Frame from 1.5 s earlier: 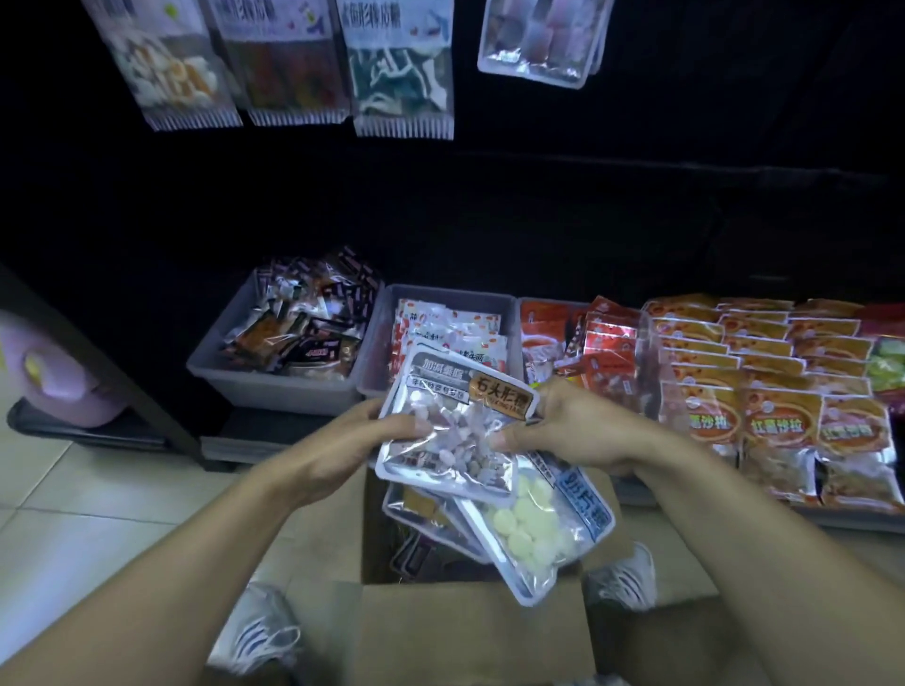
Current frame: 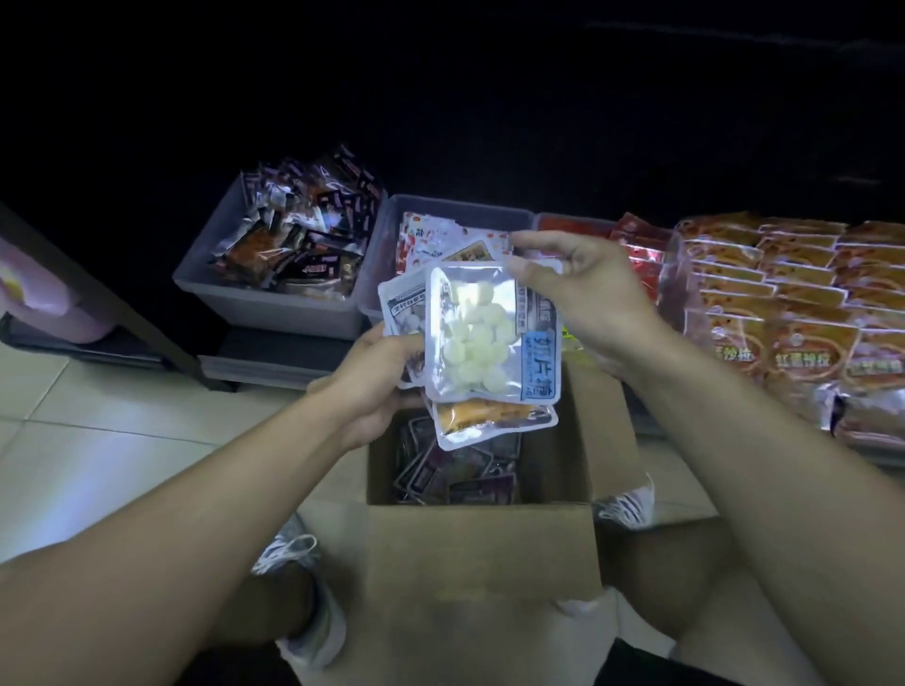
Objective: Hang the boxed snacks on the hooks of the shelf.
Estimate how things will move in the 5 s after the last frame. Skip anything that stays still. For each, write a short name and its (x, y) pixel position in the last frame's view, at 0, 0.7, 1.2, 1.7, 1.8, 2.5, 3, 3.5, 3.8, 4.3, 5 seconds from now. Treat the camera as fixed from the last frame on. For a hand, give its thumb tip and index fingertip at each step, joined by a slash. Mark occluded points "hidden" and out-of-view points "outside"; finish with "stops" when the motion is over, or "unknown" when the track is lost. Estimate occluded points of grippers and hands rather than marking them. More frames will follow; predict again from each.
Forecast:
blue-label milk tablet candy pack: (491, 334) (501, 342) (484, 301) (510, 286) (522, 284) (529, 286) (530, 269) (501, 253) (537, 117) hidden hidden
brown-label stone candy pack: (407, 304) (437, 281) (420, 225) (469, 213) (479, 213) (453, 252) (425, 259) (400, 226) (358, 115) outside hidden
yellow-label mango gummy pack: (492, 417) (513, 410) (497, 384) (484, 374) (490, 375) (424, 335) (401, 349) (392, 337) (416, 281) (536, 1) hidden
yellow-label mango gummy pack: hidden hidden hidden (394, 286) (402, 283) (372, 235) (357, 219) (313, 221) (226, 69) outside hidden
left hand: (442, 349)/(455, 328) (450, 314)/(468, 313) (469, 299)/(451, 263) (480, 296)/(485, 290) (486, 338)/(481, 298) (419, 264)/(441, 262) (441, 242)/(426, 236) (433, 257)/(374, 230) (406, 118)/(316, 94) outside unknown
right hand: (512, 264)/(511, 243) (507, 279)/(505, 297) (503, 248)/(491, 260) (530, 256)/(518, 262) (535, 253)/(524, 262) (544, 239)/(528, 244) (556, 221)/(535, 245) (495, 300)/(498, 271) (501, 195)/(512, 167) unknown

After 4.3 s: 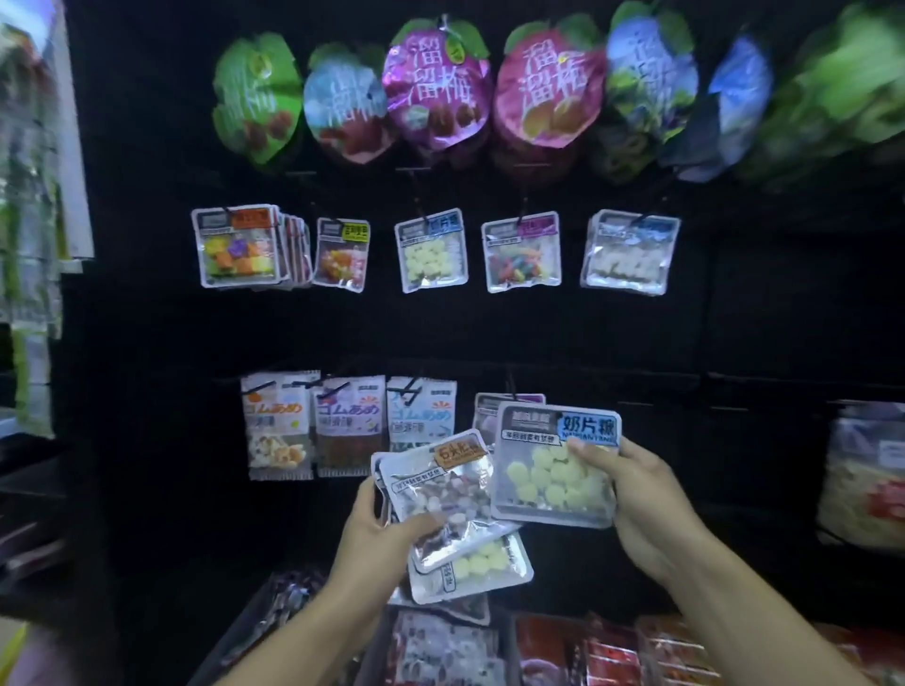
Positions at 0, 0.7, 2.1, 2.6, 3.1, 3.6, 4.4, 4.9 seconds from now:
blue-label milk tablet candy pack: (556, 465) (420, 237) (419, 249) stops
brown-label stone candy pack: (445, 498) (388, 404) (365, 434) (410, 521) (564, 489) (615, 449) (595, 430) (595, 430)
blue-label milk tablet candy pack: (472, 566) (397, 454) (382, 486) (429, 597) (530, 578) (549, 580) (519, 597) (473, 633)
yellow-label mango gummy pack: (460, 608) (395, 504) (386, 533) (450, 594) (514, 657) (508, 652) (503, 684) outside
yellow-label mango gummy pack: (380, 474) (309, 387) (284, 430) (328, 530) (440, 531) (454, 539) (438, 566) (399, 593)
left hand: (446, 518)/(410, 477) (370, 402)/(303, 353) (366, 458)/(340, 430) (418, 549)/(380, 525) (499, 578)/(461, 533) (512, 587)/(478, 547) (492, 617)/(463, 580) (450, 625)/(412, 599)
right hand: (568, 448)/(560, 441) (436, 212)/(442, 213) (448, 258)/(458, 241) (428, 525)/(453, 501) (582, 495)/(582, 489) (627, 460)/(629, 454) (560, 529)/(557, 529) (475, 657)/(478, 634)

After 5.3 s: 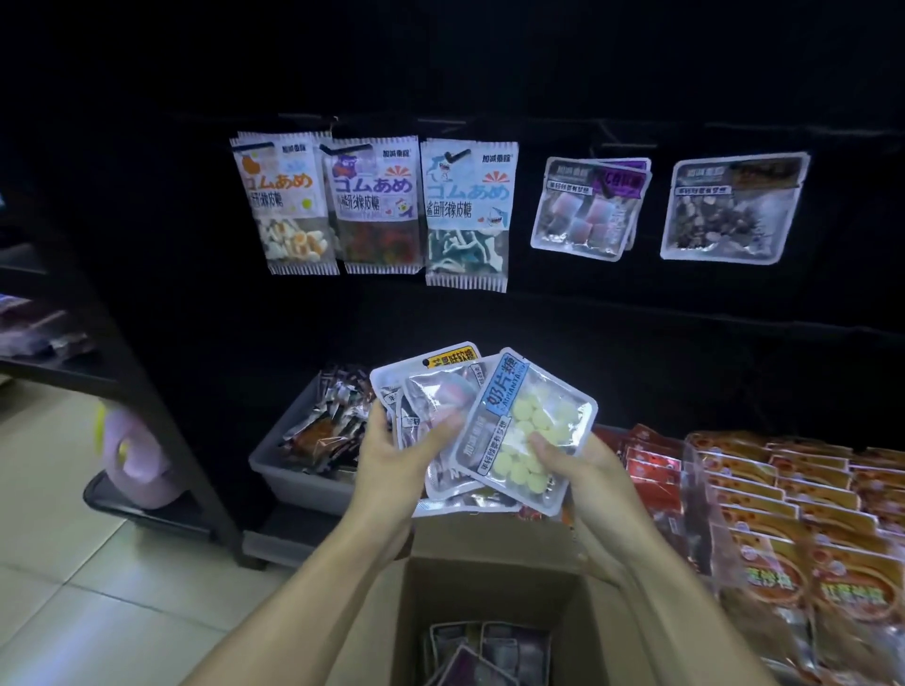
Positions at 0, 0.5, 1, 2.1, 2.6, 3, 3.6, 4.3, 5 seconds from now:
blue-label milk tablet candy pack: (525, 430) (510, 442) (506, 422) outside outside outside outside stops
purple-label roll gummy pack: (445, 417) (431, 425) (411, 417) (415, 151) (407, 113) (420, 145) (455, 382) (479, 412) (596, 263)
yellow-label mango gummy pack: (460, 498) (449, 508) (413, 494) (414, 216) (409, 187) (411, 208) (461, 463) (432, 470) (517, 425)
yellow-label mango gummy pack: (413, 382) (395, 390) (371, 372) (293, 57) (274, 14) (299, 47) (385, 329) (383, 383) (500, 354)
left hand: (469, 422)/(435, 388) (464, 450)/(418, 404) (427, 432)/(392, 386) (409, 48)/(310, 48) (402, 67)/(341, 41) (407, 101)/(349, 61) (452, 390)/(415, 353) (452, 407)/(402, 379) (526, 412)/(497, 384)
right hand: (533, 441)/(526, 418) (513, 443)/(517, 433) (526, 419)/(543, 406) outside outside outside (454, 382)/(491, 321) (499, 426)/(521, 371) (631, 263)/(642, 253)

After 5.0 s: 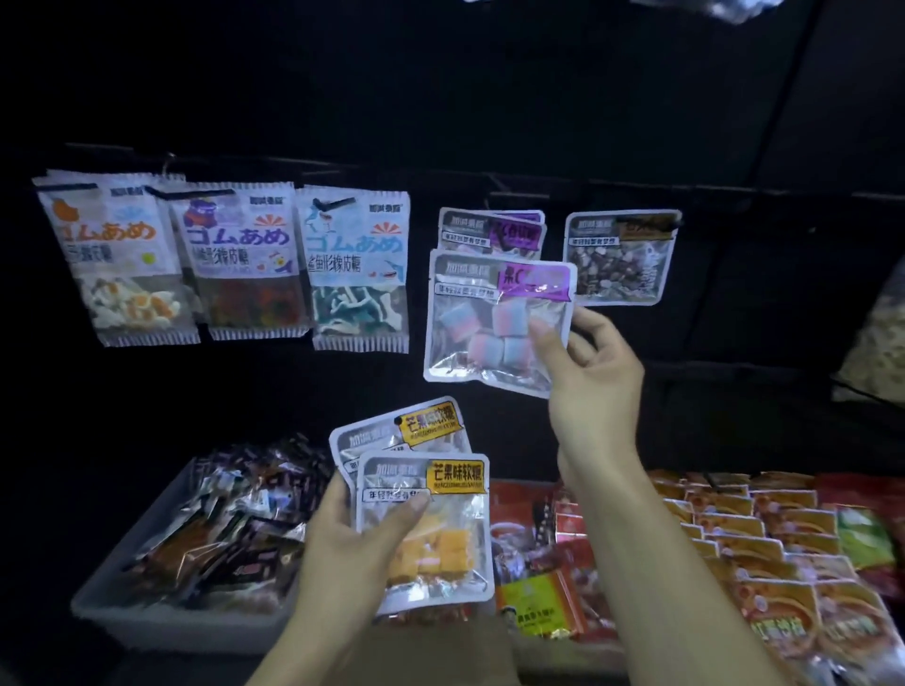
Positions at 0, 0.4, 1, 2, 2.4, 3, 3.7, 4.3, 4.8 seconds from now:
purple-label roll gummy pack: (499, 321) (492, 305) (501, 280) (483, 243) stops
yellow-label mango gummy pack: (423, 532) (424, 506) (426, 503) (413, 504) (474, 454) (613, 251) outside outside outside
yellow-label mango gummy pack: (396, 438) (388, 419) (390, 420) (348, 433) (372, 467) (487, 305) (559, 164) outside (859, 42)
left hand: (434, 509)/(393, 481) (421, 484)/(399, 455) (426, 467)/(392, 444) (357, 453)/(358, 434) (355, 454)/(371, 452) (580, 333)/(548, 288) (560, 181)/(554, 143) (841, 19)/outside (853, 58)/outside
right hand: (536, 321)/(546, 309) (527, 309)/(540, 298) (532, 277)/(547, 292) (426, 507)/(439, 492) (496, 460)/(499, 452) (637, 257)/(644, 274) outside outside outside

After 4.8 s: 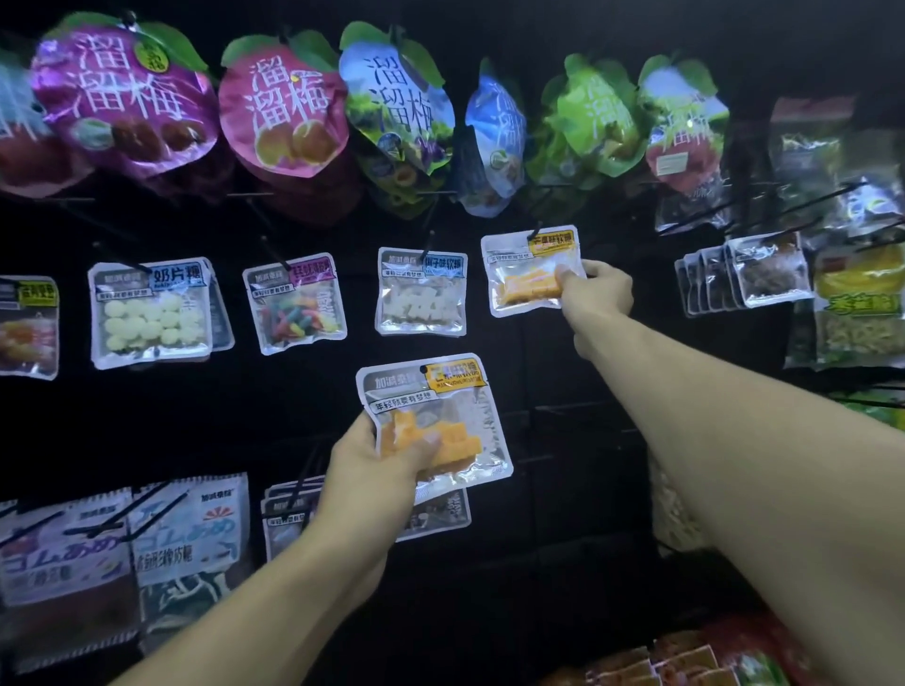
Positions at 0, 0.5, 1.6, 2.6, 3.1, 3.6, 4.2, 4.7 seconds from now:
yellow-label mango gummy pack: (533, 270) (508, 285) (477, 276) (477, 276) (477, 276) hidden hidden hidden
yellow-label mango gummy pack: (434, 426) (429, 449) (550, 270) (518, 282) (509, 292) hidden hidden hidden
left hand: (434, 434)/(435, 405) (430, 460)/(432, 430) (518, 303)/(512, 264) (540, 337)/(515, 310) (497, 379)/(482, 332) outside outside outside
right hand: (566, 265)/(565, 261) (536, 316)/(541, 300) (572, 244)/(590, 235) (536, 288)/(539, 264) (530, 307)/(525, 284) outside outside outside

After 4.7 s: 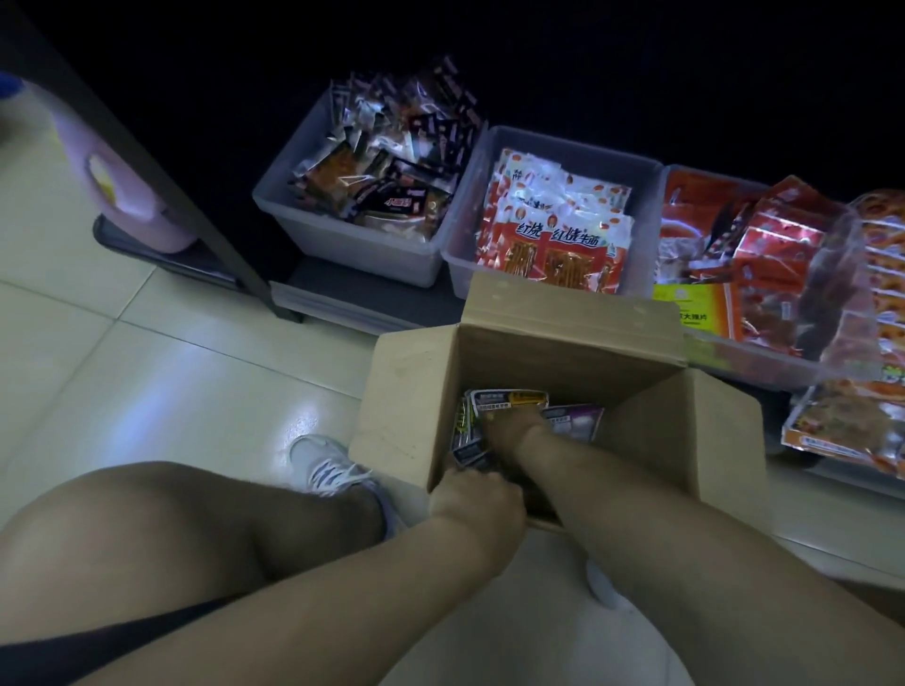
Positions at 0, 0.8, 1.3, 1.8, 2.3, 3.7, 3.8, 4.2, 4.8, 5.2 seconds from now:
open cardboard box: (563, 431) (560, 419) (583, 504) stops
bunch of assorted candy packs: (516, 421) (542, 423) (558, 412) (657, 298) (671, 225) (592, 271) (591, 272) (595, 262) (535, 191) (514, 196)
purple-label roll gummy pack: hidden hidden hidden (707, 464) (641, 404) (597, 466) (598, 458) (607, 455) (581, 383) (629, 406)
left hand: (499, 500)/(495, 489) (495, 497)/(493, 490) (574, 457)/(539, 457) (505, 213)/(495, 237) (640, 402)/(615, 328) (653, 326)/(582, 313) (632, 319)/(580, 303) (618, 321)/(552, 265) (554, 243)/(503, 219) (528, 233)/(481, 212)
right hand: (500, 442)/(483, 422) (515, 442)/(510, 433) (577, 420)/(547, 383) (694, 348)/(717, 317) (694, 280)/(707, 258) (621, 333)/(622, 306) (617, 327)/(618, 303) (624, 319)/(610, 303) (672, 331)/(693, 351) (657, 374)/(638, 338)

